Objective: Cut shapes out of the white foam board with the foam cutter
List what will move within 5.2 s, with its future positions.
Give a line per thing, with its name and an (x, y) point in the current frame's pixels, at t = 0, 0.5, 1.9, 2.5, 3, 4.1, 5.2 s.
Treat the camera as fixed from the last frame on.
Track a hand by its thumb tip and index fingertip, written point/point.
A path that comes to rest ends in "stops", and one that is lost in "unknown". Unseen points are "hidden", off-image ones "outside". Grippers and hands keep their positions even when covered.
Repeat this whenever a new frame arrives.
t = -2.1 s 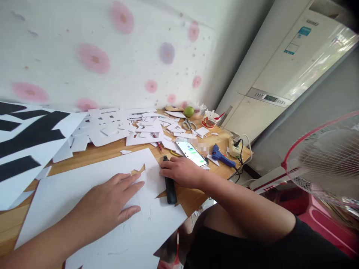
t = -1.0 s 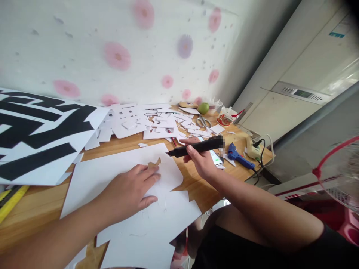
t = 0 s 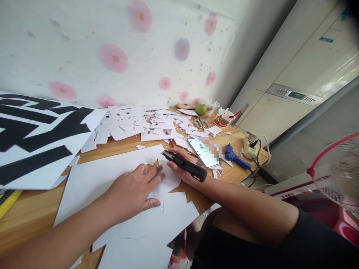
black utility knife cutter: (185, 166) (188, 168) (188, 168) (188, 168) (188, 168) (188, 168) (185, 155)
right hand: (169, 164)/(168, 152) (171, 169)/(168, 159) (169, 166)/(168, 157) (169, 166)/(169, 158) (170, 166)/(168, 157) (169, 166)/(168, 157) (168, 163)/(165, 157)

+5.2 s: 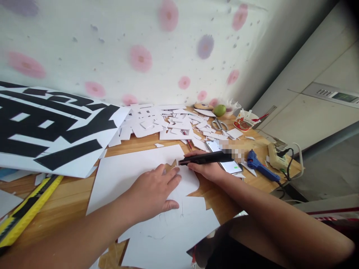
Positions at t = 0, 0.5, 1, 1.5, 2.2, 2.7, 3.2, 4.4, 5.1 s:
black utility knife cutter: (206, 158) (203, 156) (203, 157) (203, 155) (205, 154) (205, 158) (206, 172) (216, 182) (211, 181)
left hand: (176, 204)/(178, 179) (176, 205)/(177, 179) (174, 203)/(177, 180) (173, 203)/(177, 180) (174, 202)/(177, 179) (175, 203)/(177, 180) (178, 204)/(179, 178) (178, 202)/(176, 181) (172, 195)/(177, 177)
right hand: (187, 164)/(184, 157) (185, 165)/(181, 158) (186, 167)/(180, 162) (187, 166)/(181, 162) (189, 166)/(184, 161) (187, 164)/(186, 161) (187, 170)/(189, 170) (193, 181)/(197, 181) (192, 175)/(193, 172)

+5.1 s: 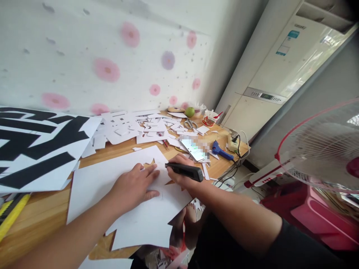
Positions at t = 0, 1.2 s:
right hand: (168, 168)/(169, 166) (192, 147)/(189, 148)

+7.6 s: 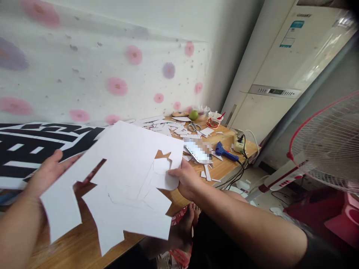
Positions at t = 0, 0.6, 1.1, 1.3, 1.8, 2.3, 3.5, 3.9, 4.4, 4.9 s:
black utility knife cutter: hidden (181, 169) (185, 169) (192, 156) (191, 151) (164, 179) (168, 184) (170, 187) (175, 189) (181, 189)
white foam board with cutouts: (123, 179) (129, 203) (127, 196) (122, 202) stops
right hand: (168, 174)/(170, 160) (183, 169)/(179, 161) (180, 163)/(179, 165) (186, 158)/(187, 153) (182, 157)/(182, 143) (153, 190)/(148, 178) (156, 201)/(144, 194) (155, 201)/(145, 193) (161, 203)/(149, 198) (166, 203)/(154, 199)

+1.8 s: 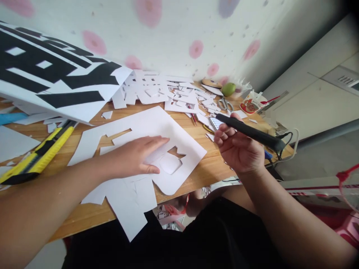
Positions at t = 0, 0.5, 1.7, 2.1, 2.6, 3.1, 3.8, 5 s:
black utility knife cutter: (248, 132) (194, 154) (196, 161) (198, 164) (203, 168) (210, 171) (210, 164) (197, 160)
left hand: (162, 172)/(168, 142) (159, 177)/(165, 144) stops
right hand: (233, 136)/(231, 116) (179, 162)/(172, 145) (178, 174)/(166, 163) (177, 173)/(165, 161) (182, 178)/(170, 167) (188, 179)/(176, 171) (185, 172)/(179, 165) (175, 171)/(167, 158)

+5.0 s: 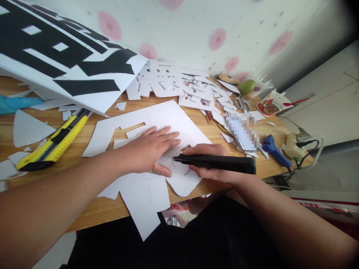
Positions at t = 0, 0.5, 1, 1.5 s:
black utility knife cutter: (216, 162) (225, 167) (230, 170) (256, 172)
right hand: (191, 172)/(183, 157) (200, 176)/(190, 165) (206, 180)/(194, 169) (220, 173)/(215, 155)

